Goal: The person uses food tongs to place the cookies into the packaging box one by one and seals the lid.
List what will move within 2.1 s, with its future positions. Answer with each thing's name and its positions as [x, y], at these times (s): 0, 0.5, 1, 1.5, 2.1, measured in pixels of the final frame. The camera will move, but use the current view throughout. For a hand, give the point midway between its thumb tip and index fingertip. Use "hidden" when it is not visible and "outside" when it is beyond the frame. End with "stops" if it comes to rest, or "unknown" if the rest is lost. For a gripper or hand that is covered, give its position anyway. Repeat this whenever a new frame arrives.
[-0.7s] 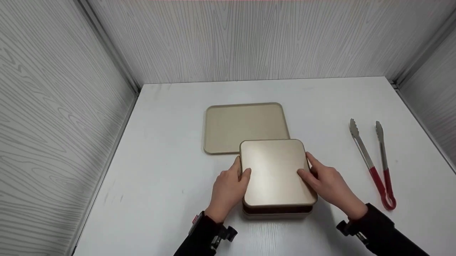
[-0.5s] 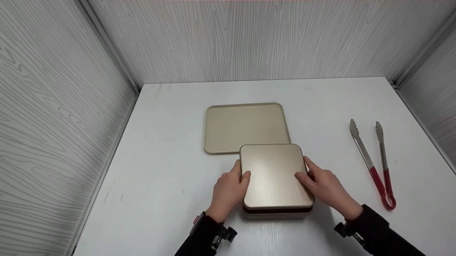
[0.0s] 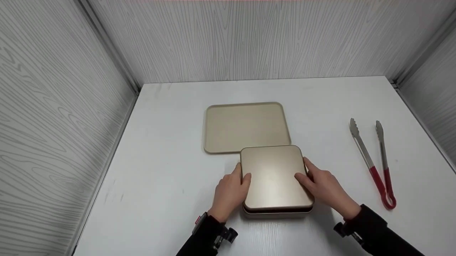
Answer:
left hand: [243, 165] [244, 163] [242, 166] [242, 167] [259, 163]
right hand: [297, 162] [298, 162] [299, 166] [298, 167] [285, 164]

